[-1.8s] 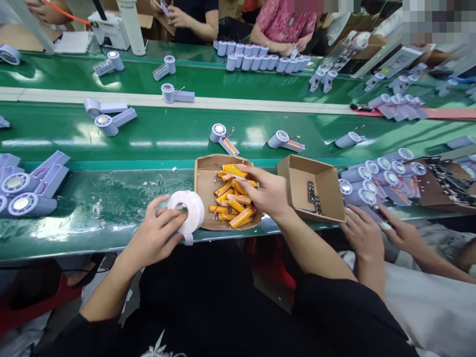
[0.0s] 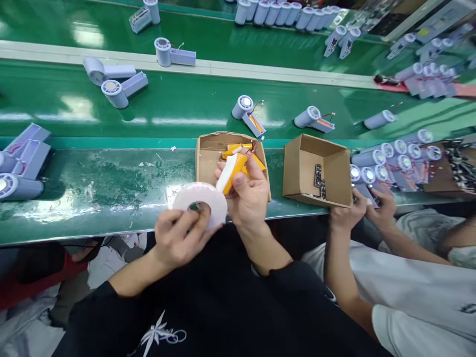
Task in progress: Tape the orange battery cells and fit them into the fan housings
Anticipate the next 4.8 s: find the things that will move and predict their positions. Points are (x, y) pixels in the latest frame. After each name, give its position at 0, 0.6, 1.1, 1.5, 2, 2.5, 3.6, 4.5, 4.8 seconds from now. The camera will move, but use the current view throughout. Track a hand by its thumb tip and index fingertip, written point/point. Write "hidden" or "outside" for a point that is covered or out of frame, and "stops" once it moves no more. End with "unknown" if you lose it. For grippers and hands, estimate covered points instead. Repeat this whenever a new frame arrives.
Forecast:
white tape roll: (200, 206) (139, 187) (139, 187) (139, 187) (139, 187) (139, 187) (155, 186) (194, 198) (196, 197)
orange battery cell: (233, 173) (269, 174) (254, 181) (179, 94) (175, 105) (176, 112) (229, 104) stops
orange battery cell: hidden hidden hidden hidden hidden hidden hidden (231, 168) (218, 183)
lavender fan housing: (123, 90) (123, 90) (151, 106) (151, 103) (159, 107) (165, 106) (218, 99) stops
left hand: (220, 228)/(220, 218) (140, 132)/(138, 121) (144, 114)/(148, 115) (153, 98)/(155, 102) (162, 101)/(163, 102) (170, 97)/(172, 99) (155, 200)/(162, 192) (178, 207)/(195, 204) (179, 206)/(200, 203)
right hand: (240, 167)/(249, 141) (273, 173)/(280, 162) (256, 182)/(261, 167) (174, 96)/(171, 82) (173, 110)/(168, 100) (174, 117)/(173, 113) (200, 198)/(202, 197) (249, 166)/(242, 167) (229, 188)/(225, 189)

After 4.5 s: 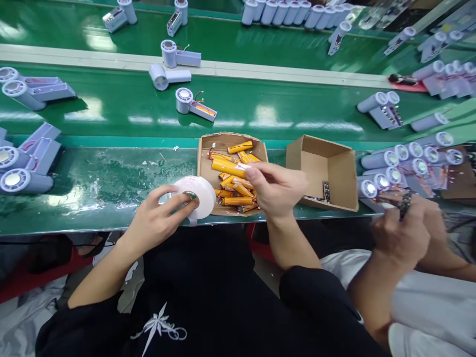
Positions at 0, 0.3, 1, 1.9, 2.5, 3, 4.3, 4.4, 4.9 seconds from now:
white tape roll: (193, 197) (195, 196) (195, 192) (154, 193) (154, 193) (154, 193) (154, 193) (154, 193) (146, 187)
orange battery cell: (230, 169) (217, 183) (235, 176) (255, 183) (237, 196) (240, 191) hidden hidden (239, 109)
lavender fan housing: (168, 76) (168, 76) (168, 76) (168, 76) (209, 59) (171, 100) (183, 124) (183, 120) (227, 111)
left hand: (178, 206)/(195, 203) (179, 205)/(200, 202) (203, 207)/(206, 197) (184, 81)/(173, 60) (174, 108)/(178, 100) (175, 129)/(174, 130) (191, 111)/(193, 115) (189, 115)/(189, 110) (151, 205)/(153, 196)
right hand: (247, 166)/(242, 167) (228, 188)/(224, 189) (227, 181)/(215, 168) (244, 195)/(239, 171) (231, 207)/(224, 183) (239, 196)/(237, 178) (194, 134)/(193, 130) (200, 127)/(195, 124) (188, 173)/(190, 170)

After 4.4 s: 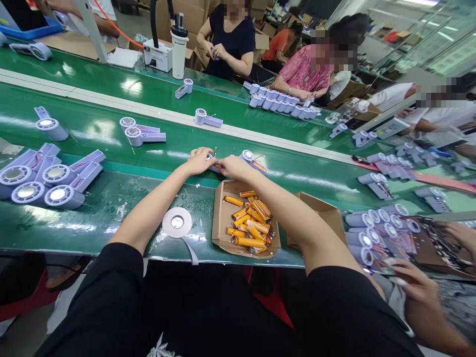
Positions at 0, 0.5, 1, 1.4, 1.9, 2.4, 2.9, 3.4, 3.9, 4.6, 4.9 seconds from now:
white tape roll: (177, 222) (172, 215) (170, 209) (193, 223) (211, 225) (210, 246) (178, 223) stops
orange battery cell: hidden hidden hidden (242, 195) (252, 219) (279, 221) (302, 223) (284, 229) (213, 156) (202, 161) (206, 161)
lavender fan housing: (212, 164) (302, 186) stops
lavender fan housing: (144, 136) (144, 136) (144, 136) (144, 136) (144, 136) (144, 136) (144, 136) (191, 154) (194, 157) (199, 160) (204, 160)
left hand: (212, 159)/(212, 154) (173, 233)/(177, 225) (173, 222)/(176, 214) (181, 231)/(198, 231) (197, 235)/(220, 234) (201, 257)/(214, 252) (176, 158)/(175, 150) (178, 157)/(181, 157) (190, 151)/(189, 153) (198, 152)/(198, 153) (199, 152)/(200, 151)
right hand: (219, 170)/(214, 166) (217, 209)/(215, 206) (215, 238)/(216, 240) (228, 203)/(228, 197) (230, 232)/(226, 216) unknown

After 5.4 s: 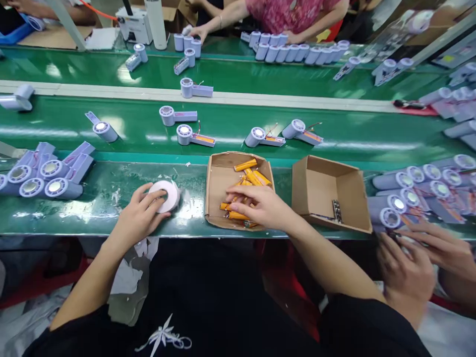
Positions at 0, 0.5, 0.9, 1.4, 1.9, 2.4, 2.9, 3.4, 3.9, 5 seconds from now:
white tape roll: (164, 195) (181, 194) (160, 186) (168, 192) (198, 219) (199, 212) (205, 208) (204, 207) (168, 200) (168, 201)
orange battery cell: hidden hidden hidden hidden (212, 193) (213, 198) (224, 195) (244, 195) (295, 176) (260, 181)
lavender fan housing: (177, 116) (177, 116) (177, 116) (177, 116) (177, 116) (177, 116) (177, 116) (177, 116) (177, 116) (187, 140)
left hand: (162, 214)/(168, 206) (177, 208)/(184, 200) (160, 202)/(166, 193) (165, 208)/(175, 202) (185, 228)/(200, 224) (182, 220)/(199, 219) (193, 215)/(210, 215) (197, 219)/(217, 217) (168, 213)/(174, 203) (181, 142)/(185, 145)
right hand: (227, 207)/(220, 195) (220, 220)/(214, 222) (229, 190)/(222, 188) (235, 163)/(228, 157) (232, 209)/(227, 208) (230, 214)/(220, 190) (224, 207)/(227, 190) (231, 206)/(229, 193) (283, 193)/(300, 172) (242, 195)/(254, 176)

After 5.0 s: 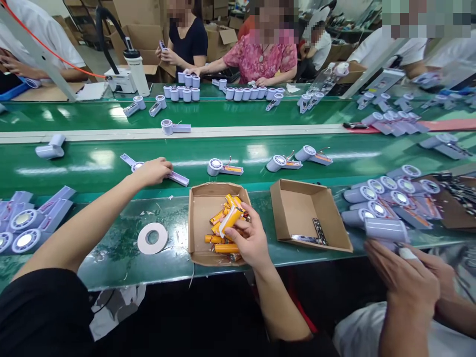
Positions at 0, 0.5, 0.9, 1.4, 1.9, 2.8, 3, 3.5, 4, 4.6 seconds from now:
white tape roll: (152, 238) (152, 238) (152, 238) (152, 238) (152, 238) (156, 234) (154, 235) (150, 239) (158, 242) (173, 241)
orange battery cell: (230, 220) (211, 224) (190, 166) (190, 173) (196, 175) (215, 179) stops
lavender fan housing: (171, 175) (173, 177) (173, 177) (182, 177) (187, 177) (207, 179) stops
left hand: (167, 175)/(172, 177) (174, 177)/(177, 174) (181, 171)/(182, 171) (187, 168)/(188, 168) (191, 165)/(193, 163) (149, 250)/(162, 240) (149, 252)/(158, 243) (144, 253)/(154, 247) (152, 257)/(161, 252) (169, 255)/(173, 252)
right hand: (224, 228)/(235, 206) (221, 226)/(232, 205) (192, 171)/(191, 159) (195, 179)/(192, 169) (195, 179)/(195, 174) (177, 257)/(187, 246) (172, 275)/(187, 279) (233, 216)/(228, 206) (235, 202)/(230, 195) (227, 207)/(230, 199)

